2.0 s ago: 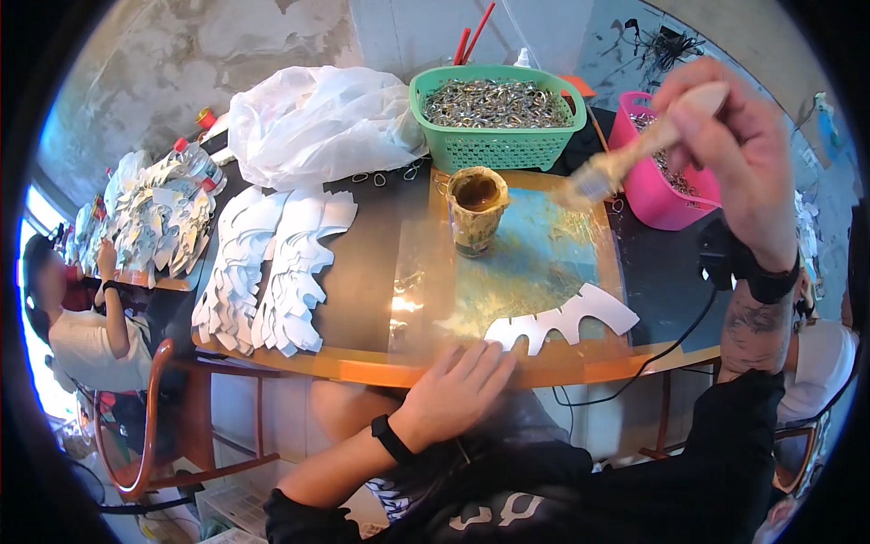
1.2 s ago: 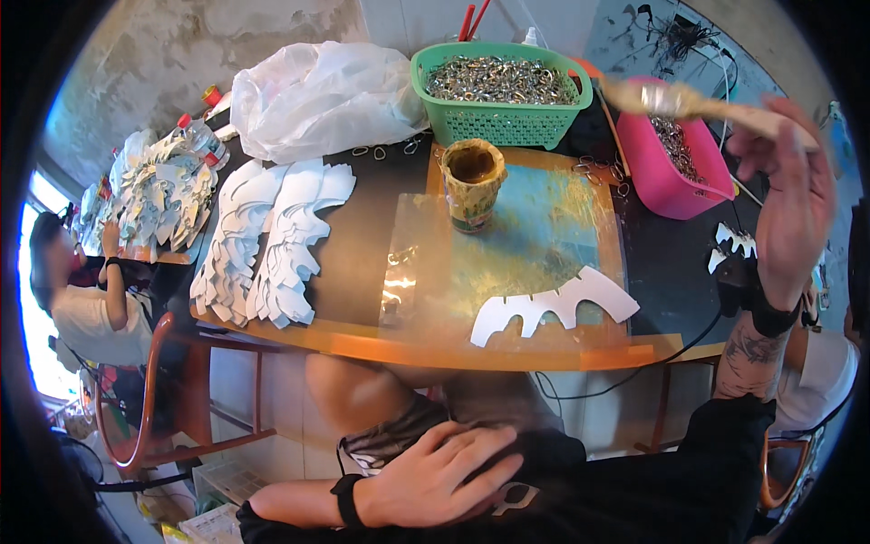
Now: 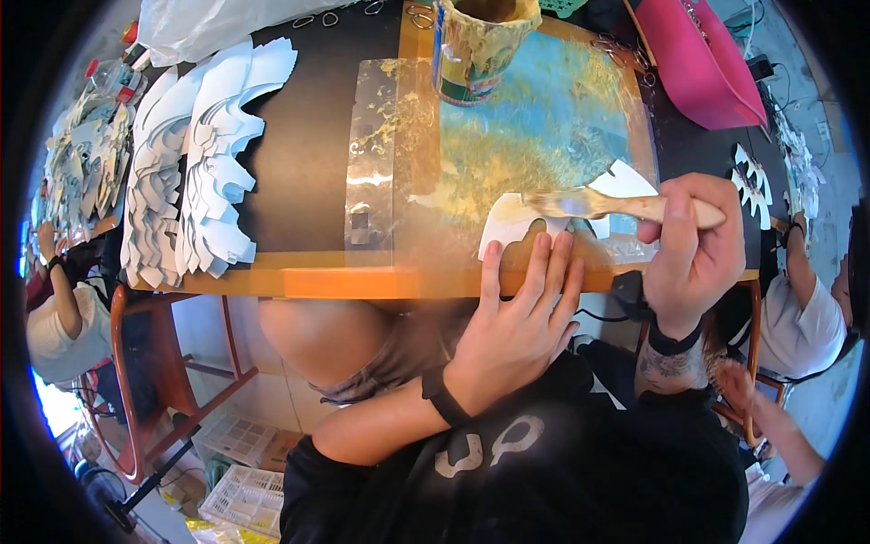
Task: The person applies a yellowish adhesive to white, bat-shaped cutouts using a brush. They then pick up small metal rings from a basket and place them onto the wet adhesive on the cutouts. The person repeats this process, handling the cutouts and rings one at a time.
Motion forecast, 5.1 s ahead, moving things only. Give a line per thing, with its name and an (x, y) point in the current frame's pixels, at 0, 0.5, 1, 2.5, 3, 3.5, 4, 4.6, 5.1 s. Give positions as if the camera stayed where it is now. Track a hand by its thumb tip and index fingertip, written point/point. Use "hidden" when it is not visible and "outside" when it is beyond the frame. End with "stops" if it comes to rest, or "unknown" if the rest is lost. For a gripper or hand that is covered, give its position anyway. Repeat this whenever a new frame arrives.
wooden glue brush: (614, 205) (608, 208) (588, 214) (644, 208) (684, 197) (757, 91) outside outside hidden
right hand: (668, 192)/(668, 184) (650, 198)/(652, 193) (635, 201)/(638, 193) (680, 196)/(681, 191) (702, 189)/(706, 187) (826, 131)/(808, 104) outside outside unknown

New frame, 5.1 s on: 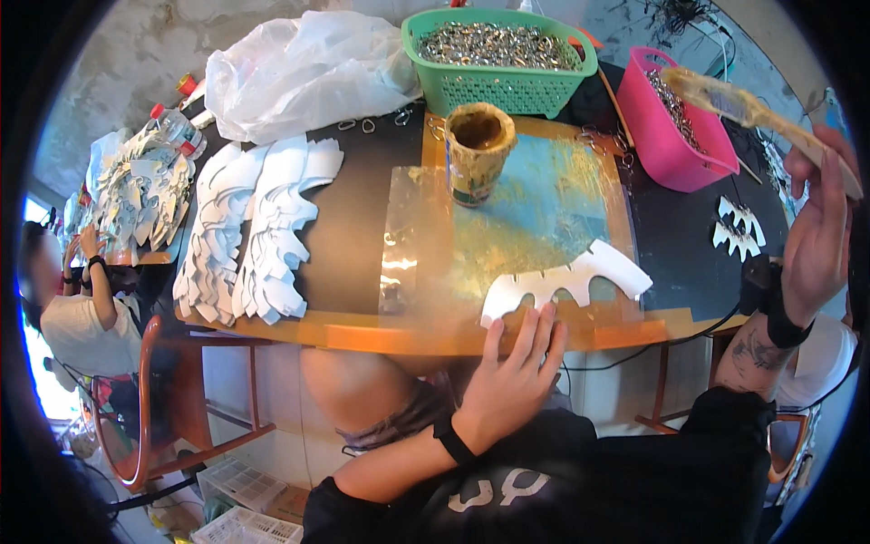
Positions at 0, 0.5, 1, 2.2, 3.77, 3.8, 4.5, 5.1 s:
wooden glue brush: (764, 118) (586, 282) (551, 289) (627, 271) (654, 237) (650, 244) (646, 257) (554, 72)
left hand: (550, 373)/(557, 327) (568, 379)/(561, 325) (562, 379)/(562, 325) (555, 379)/(560, 326) (559, 378)/(555, 329) stops
right hand: (824, 163)/(807, 120) (612, 264)/(612, 260) (562, 282)/(571, 276) (639, 262)/(647, 255) (660, 233)/(663, 227) (663, 236)/(665, 230) (658, 253)/(661, 245) (578, 29)/(579, 46)

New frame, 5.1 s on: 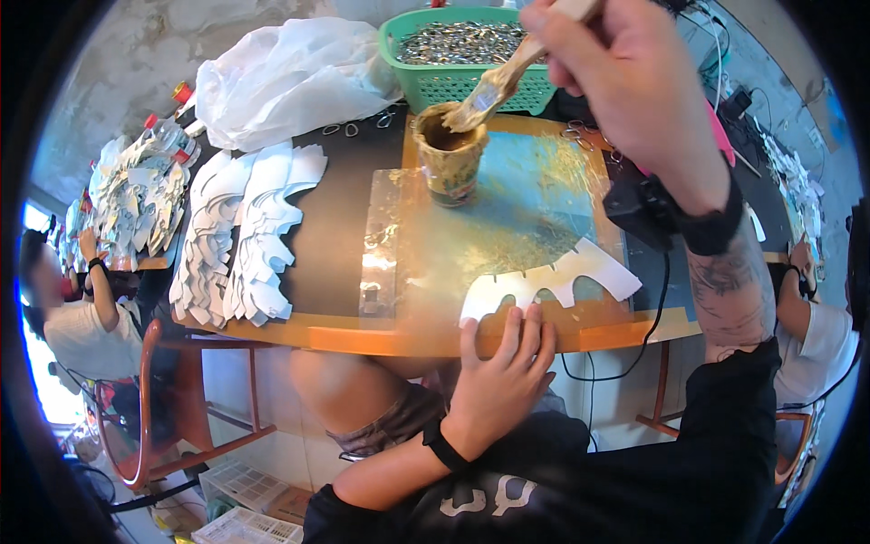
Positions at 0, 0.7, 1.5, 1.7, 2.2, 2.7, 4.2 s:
wooden glue brush: (519, 63) (554, 84) (633, 234) (654, 244) (624, 242) (656, 251) (543, 76)
right hand: (541, 14)/(545, 34) (551, 47)/(555, 53) (643, 219)/(647, 218) (671, 229)/(672, 225) (633, 232)/(636, 231) (672, 245)/(672, 241) (603, 31)/(581, 34)

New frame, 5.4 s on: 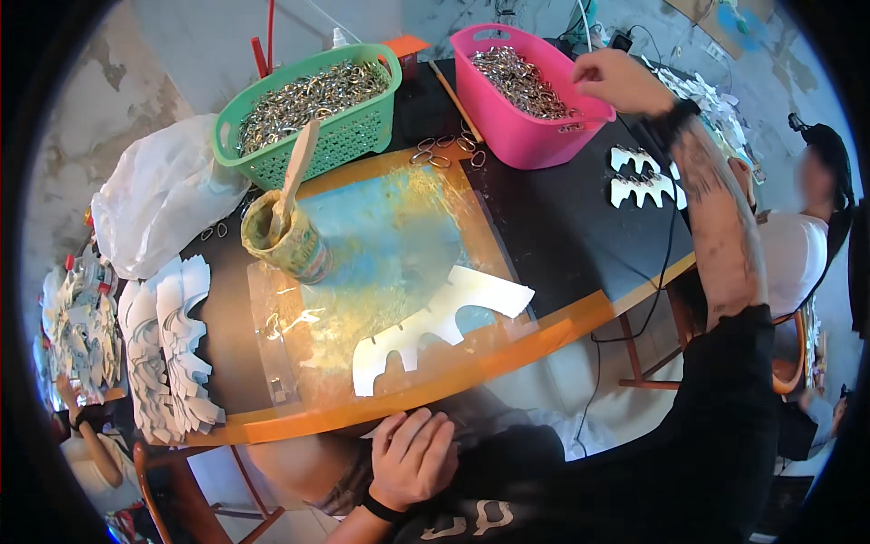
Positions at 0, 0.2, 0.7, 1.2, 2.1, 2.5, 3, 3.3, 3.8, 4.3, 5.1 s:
oval metal ring: hidden hidden hidden (442, 241) (433, 280) (457, 284) (454, 278) (457, 277) (448, 281) stops
oval metal ring: hidden hidden hidden (441, 242) (423, 252) (414, 258) stops
left hand: (443, 441)/(445, 424) (451, 444)/(452, 428) (443, 454)/(440, 444) (454, 459)/(452, 448) (440, 457)/(436, 442) (442, 453)/(440, 439) (441, 452)/(438, 435) (443, 452)/(443, 431) (440, 451)/(438, 433) (431, 453)/(428, 436) (434, 454)/(429, 440)
right hand: (581, 91)/(575, 81) (570, 109)/(543, 83) (549, 53)/(550, 49) (441, 226)/(440, 218) (436, 276)/(424, 272) (473, 273)/(459, 281) (511, 269)/(475, 270) (519, 283)/(472, 281) (452, 237)/(441, 222) (440, 241)/(436, 231) (438, 246)/(439, 234)

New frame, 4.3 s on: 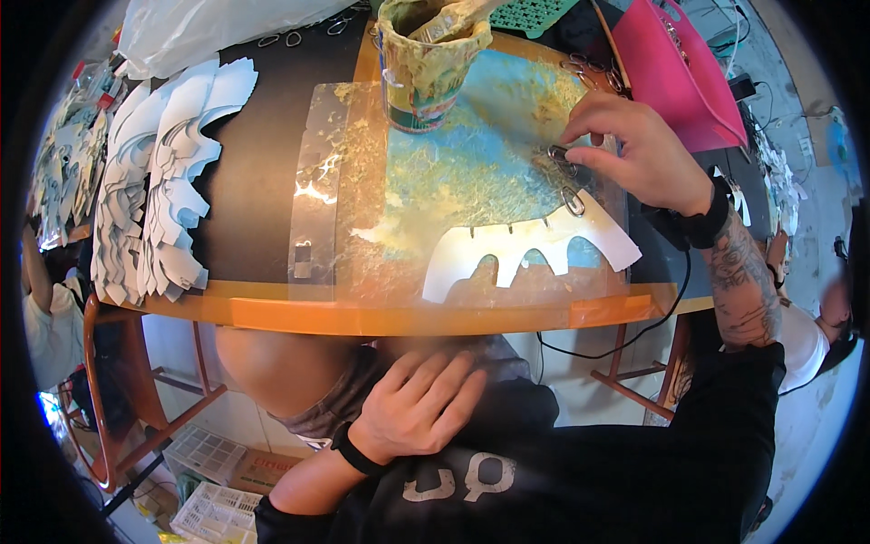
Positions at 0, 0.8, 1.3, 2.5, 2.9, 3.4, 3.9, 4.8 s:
oval metal ring: (560, 156) (564, 162) (551, 217) stops
oval metal ring: hidden hidden hidden hidden hidden hidden outside (595, 37)
left hand: (459, 390)/(476, 372) (463, 393)/(475, 377) (456, 395)/(470, 378) (456, 396)/(472, 381) (444, 387)/(447, 366) (419, 375)/(416, 350) (432, 389)/(432, 368) (435, 384)/(436, 362)
right hand: (580, 156)/(577, 143) (577, 160)/(580, 149) (580, 206)/(561, 191) (660, 145)/(645, 93) outside outside outside outside

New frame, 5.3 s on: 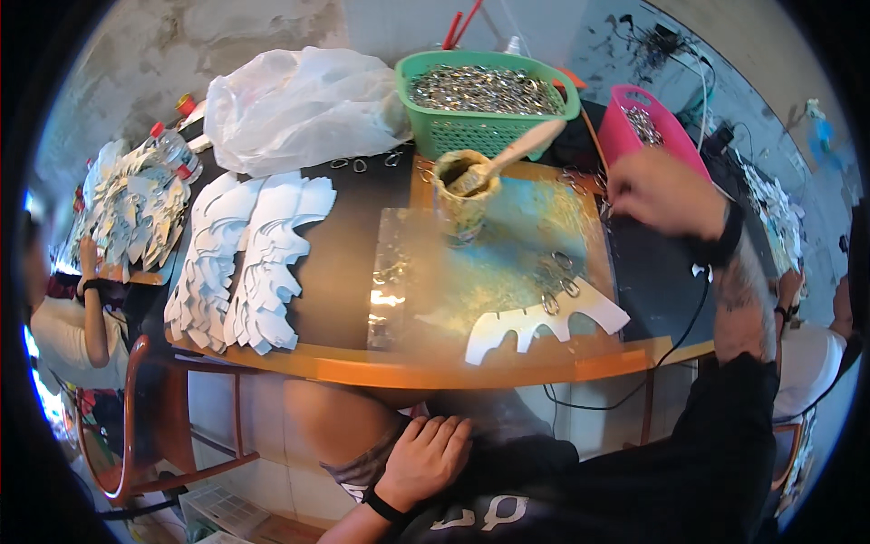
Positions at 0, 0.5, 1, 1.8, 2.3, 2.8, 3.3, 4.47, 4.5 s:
oval metal ring: (606, 211) (606, 294) (529, 304) stops
oval metal ring: (606, 211) (617, 247) (617, 247) (617, 247) (618, 247) (620, 247) (618, 250) (506, 313) (506, 313)
left hand: (465, 443)/(465, 422) (496, 416)/(498, 391) (516, 402)/(520, 367) (502, 404)/(501, 372) (498, 399)/(500, 366) (497, 400)/(504, 372) (498, 397)/(504, 368) stops
right hand: (619, 207)/(621, 198) (615, 296)/(617, 285) (556, 327)/(558, 314) (561, 352)/(547, 318) (618, 258)/(611, 239) (626, 245)/(629, 238) (624, 255)/(630, 243) (532, 367)/(529, 330) (530, 374)/(527, 337)

